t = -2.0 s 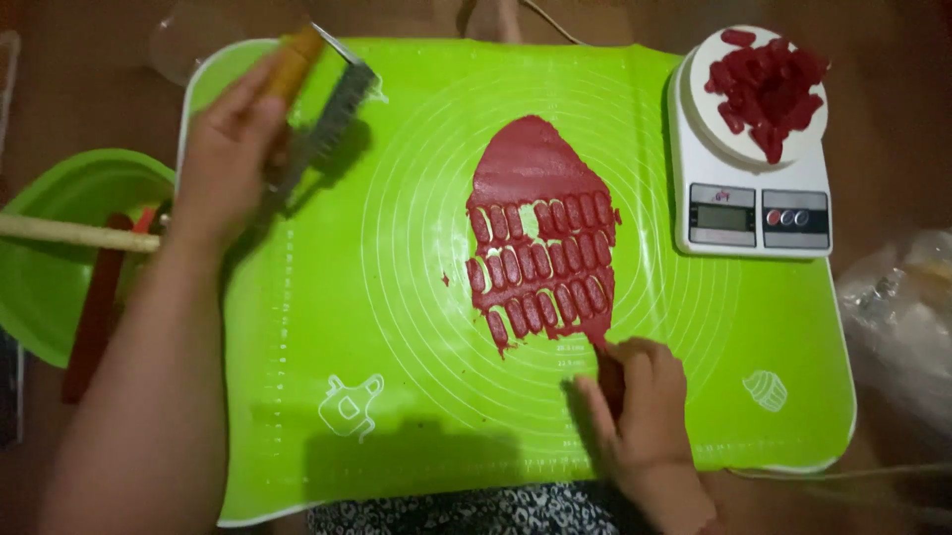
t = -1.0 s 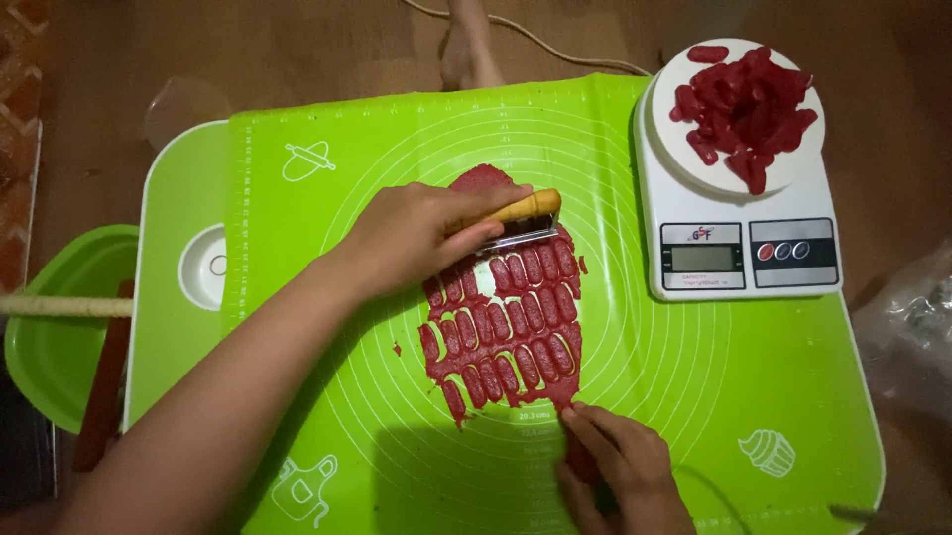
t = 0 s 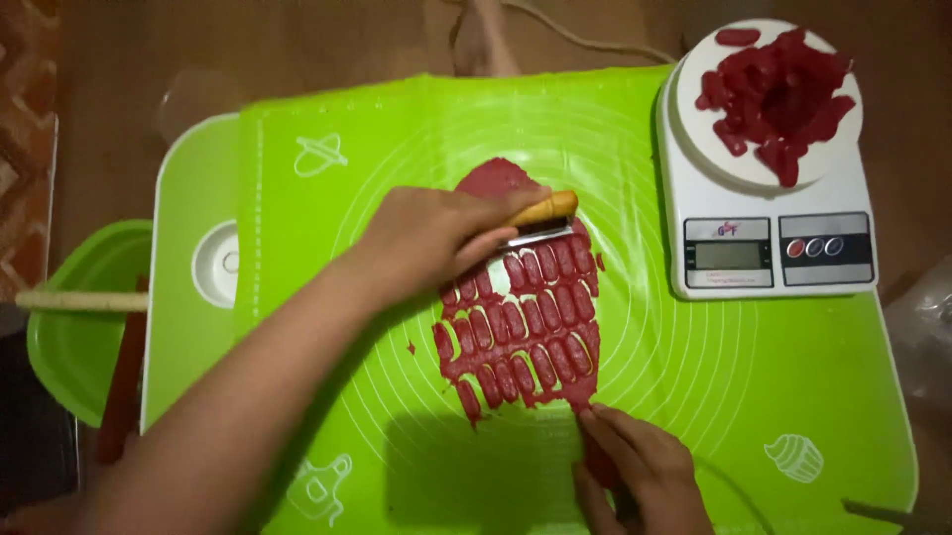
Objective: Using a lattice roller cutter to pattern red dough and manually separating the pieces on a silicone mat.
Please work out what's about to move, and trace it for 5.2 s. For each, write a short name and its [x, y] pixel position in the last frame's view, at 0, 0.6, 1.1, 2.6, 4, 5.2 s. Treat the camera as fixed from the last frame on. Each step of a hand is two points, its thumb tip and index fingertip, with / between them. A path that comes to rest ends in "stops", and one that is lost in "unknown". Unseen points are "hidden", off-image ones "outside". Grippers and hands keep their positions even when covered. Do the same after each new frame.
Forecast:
wooden-handled metal dough cutter: [524, 221] [525, 225] [528, 224] [454, 233] [446, 238] [486, 183]
left hand: [512, 227]/[539, 198] [519, 235]/[546, 198] [521, 233]/[550, 197] [437, 246]/[469, 203] [437, 248]/[468, 212] [474, 191]/[505, 150]
right hand: [579, 471]/[583, 407] [580, 471]/[583, 413] [578, 468]/[585, 413] [579, 472]/[588, 416] [585, 470]/[591, 416] [590, 476]/[595, 434]

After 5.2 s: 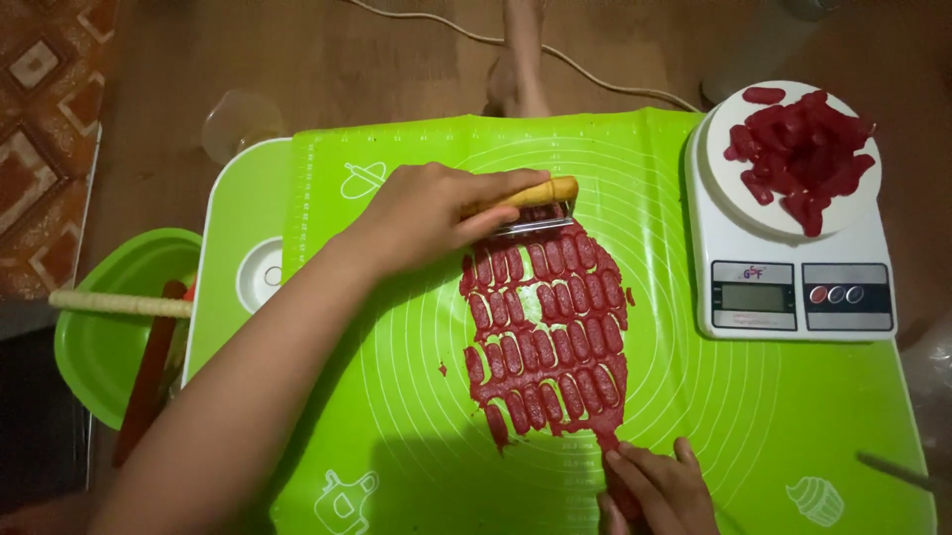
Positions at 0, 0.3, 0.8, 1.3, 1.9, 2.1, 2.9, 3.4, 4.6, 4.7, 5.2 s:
wooden-handled metal dough cutter: [524, 207] [521, 207] [521, 210] [527, 209] [524, 215] [524, 211] [353, 151] [363, 165] [386, 174] [379, 171] [379, 171]
left hand: [513, 213]/[543, 177] [507, 217]/[537, 177] [510, 220]/[540, 183] [515, 223]/[540, 187] [515, 228]/[543, 189] [517, 222]/[546, 186] [315, 140]/[343, 142] [320, 160]/[337, 123] [356, 184]/[352, 128] [370, 198]/[359, 130] [446, 223]/[457, 179]
right hand: [607, 499]/[615, 455] [606, 496]/[612, 455] [602, 503]/[614, 453] [604, 504]/[615, 450] [604, 505]/[612, 450] [603, 499]/[617, 451] [649, 467]/[633, 438] [556, 188]/[502, 194] [569, 193]/[538, 195] [569, 195]/[545, 195] [577, 174]/[560, 165]

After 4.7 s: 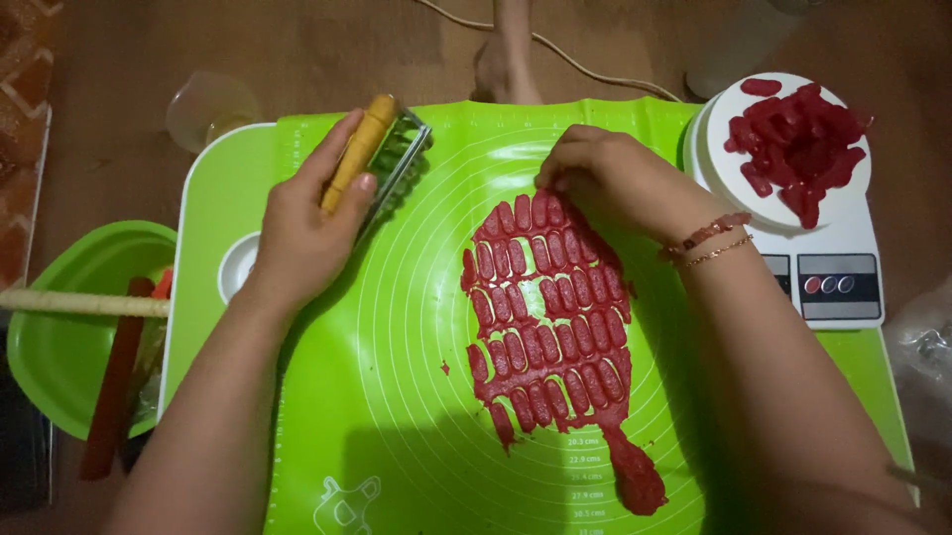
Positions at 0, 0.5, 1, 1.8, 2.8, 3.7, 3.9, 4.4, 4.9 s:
wooden-handled metal dough cutter: [375, 160] [377, 159] [365, 200] stops
left hand: [367, 189]/[356, 116] [449, 215]/[459, 169] [473, 226]/[489, 209] [491, 239]/[494, 235] [499, 243]/[501, 207] [507, 240]/[508, 196] [507, 233]/[507, 188] [512, 234]/[502, 183] [494, 196]/[481, 155]
right hand: [570, 186]/[545, 186] [579, 164]/[561, 155] [611, 170]/[597, 165] [580, 218]/[574, 209] [585, 225]/[575, 202] [597, 220]/[580, 203] [597, 219]/[578, 203] [595, 215]/[577, 195] [608, 186]/[603, 171]

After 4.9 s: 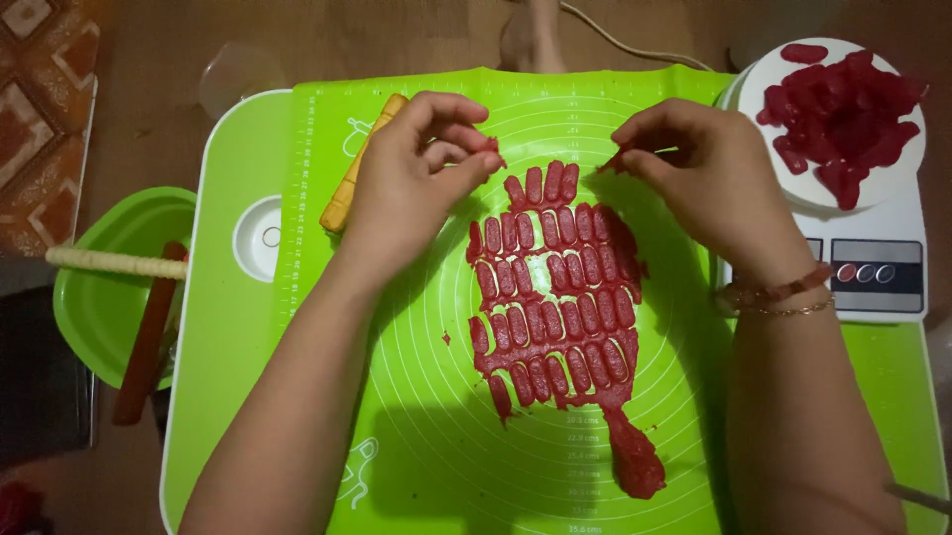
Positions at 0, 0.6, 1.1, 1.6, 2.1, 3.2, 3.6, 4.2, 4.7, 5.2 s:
small lump of red dough: [635, 461] [635, 461] [617, 428] [677, 426] [628, 396] [673, 415] [520, 411] [426, 346] [651, 282] [664, 271]
left hand: [495, 164]/[483, 121] [558, 324]/[577, 261] [406, 499]/[428, 464] [360, 480]/[382, 451] [371, 497]/[391, 468] [322, 499]/[346, 469] [270, 507]/[291, 474] outside/[286, 509] [284, 533]/[306, 501] outside/[306, 500]
right hand: [620, 159]/[616, 143] [632, 266]/[634, 233] [609, 493]/[589, 438] [658, 451]/[675, 416] [568, 402]/[629, 405] [685, 498]/[645, 437] [519, 466]/[484, 401] [416, 367]/[396, 351] [654, 299]/[627, 292] [636, 284]/[640, 268]

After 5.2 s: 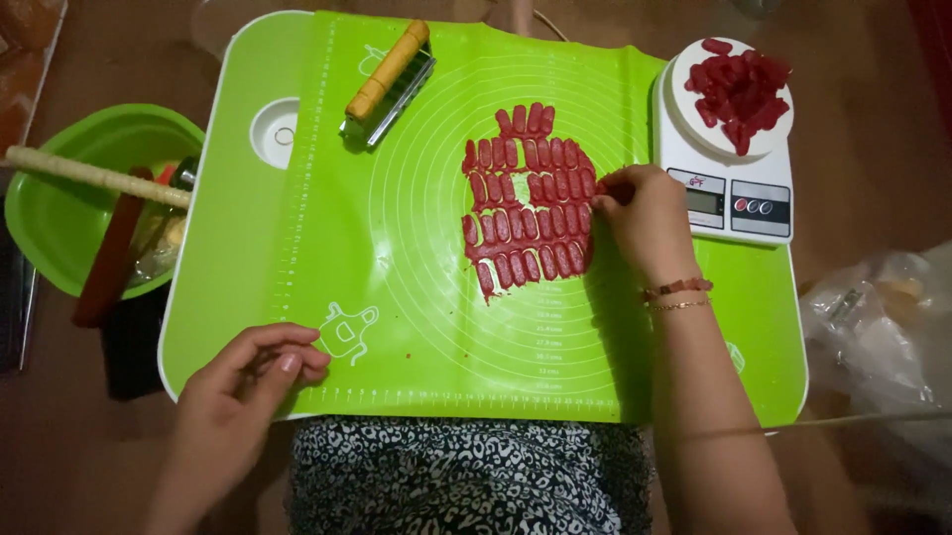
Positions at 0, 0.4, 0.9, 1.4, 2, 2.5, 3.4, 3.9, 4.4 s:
small lump of red dough: [614, 193] [617, 190] [623, 163] [619, 229] [615, 305] [442, 317] [583, 333] hidden hidden
left hand: [299, 364]/[316, 340] [298, 362]/[315, 342] [299, 361]/[316, 341] [317, 355]/[336, 338] [265, 355]/[284, 334] [252, 360]/[272, 335] [427, 325]/[441, 306] [694, 376]/[712, 290] [754, 330]/[778, 283]
right hand: [594, 200]/[596, 188] [598, 198]/[604, 182] [624, 165]/[620, 165] [568, 327]/[599, 259] [623, 324]/[618, 273] [495, 364]/[438, 304] [585, 378]/[588, 295] [740, 335]/[750, 309] [755, 348]/[761, 323]

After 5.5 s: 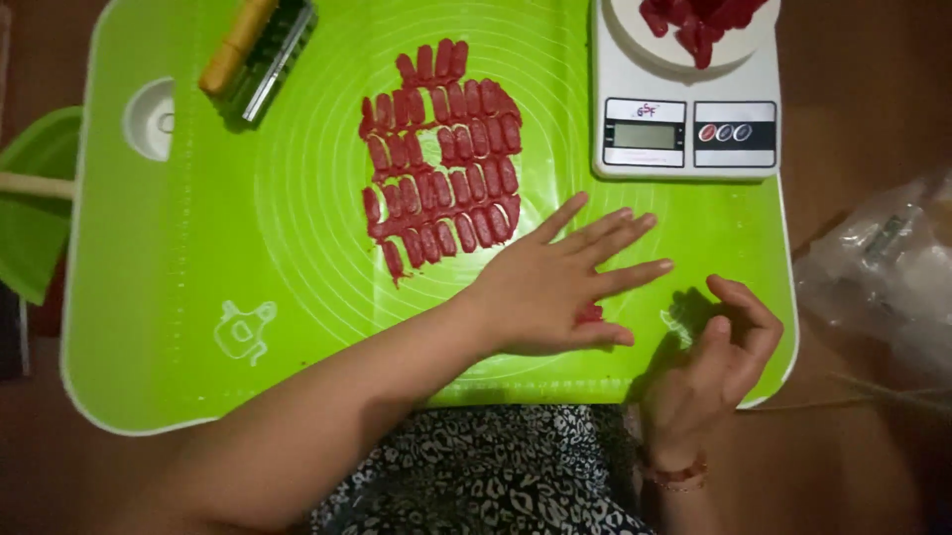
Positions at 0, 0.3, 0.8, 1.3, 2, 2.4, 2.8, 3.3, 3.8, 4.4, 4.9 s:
wooden-handled metal dough cutter: [256, 51] [256, 51] [265, 31] [133, 7] [282, 117] [531, 262] [305, 200] [308, 213] [297, 272] [227, 196] [360, 195]
small lump of red dough: [589, 314] [574, 298] [496, 295] [527, 299] [506, 294] [535, 315] [590, 303] [506, 296] [536, 297] [546, 300] [636, 290]
left hand: [636, 345]/[674, 265] [627, 319]/[631, 177] [254, 29]/outside outside [219, 104]/[238, 98] [495, 258]/[502, 271] [219, 213]/[248, 168] [208, 222]/[237, 181] [172, 297]/[199, 251] [124, 227]/[142, 191] [70, 234]/[40, 221]
right hand: [723, 318]/[724, 293] [717, 317]/[726, 292] [493, 243]/[548, 173] [558, 240]/[559, 187] [522, 223]/[586, 155] [622, 193]/[643, 138] [462, 224]/[538, 162] [523, 222]/[574, 158] [665, 233]/[695, 137] [494, 222]/[588, 173] unknown

